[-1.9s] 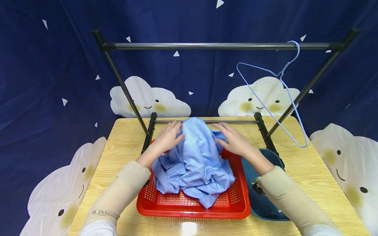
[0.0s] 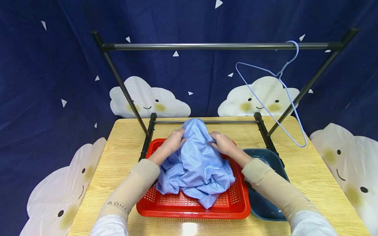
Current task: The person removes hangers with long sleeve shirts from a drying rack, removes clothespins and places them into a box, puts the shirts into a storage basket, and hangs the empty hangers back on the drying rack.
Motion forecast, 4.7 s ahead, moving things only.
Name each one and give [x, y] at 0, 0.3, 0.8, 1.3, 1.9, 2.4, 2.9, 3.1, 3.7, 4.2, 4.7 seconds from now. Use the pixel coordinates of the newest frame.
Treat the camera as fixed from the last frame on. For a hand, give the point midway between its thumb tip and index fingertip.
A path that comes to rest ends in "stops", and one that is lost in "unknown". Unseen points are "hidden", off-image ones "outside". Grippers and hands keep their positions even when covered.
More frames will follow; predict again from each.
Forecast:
left hand: [187, 137] [187, 137] [188, 132] [188, 129] [183, 132] [181, 142] [179, 157] [179, 159] [182, 160] [183, 163] [183, 167]
right hand: [210, 141] [212, 143] [212, 140] [215, 136] [216, 140] [212, 152] [211, 164] [212, 166] [208, 170] [208, 173] [207, 176]

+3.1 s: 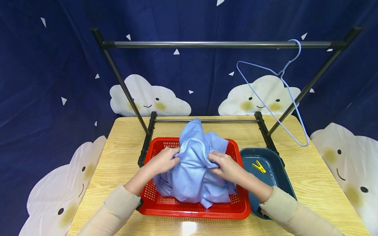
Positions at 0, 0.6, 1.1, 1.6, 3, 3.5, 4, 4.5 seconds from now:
light blue long sleeve shirt: [194, 165] [194, 168] [194, 169] [194, 169] [195, 169] [195, 171] [195, 172] [195, 174]
left hand: [180, 158] [182, 159] [184, 162] [183, 166] [196, 144] [192, 146] [183, 165] [184, 176]
right hand: [212, 165] [209, 169] [208, 172] [207, 175] [213, 148] [213, 153] [214, 167] [214, 178]

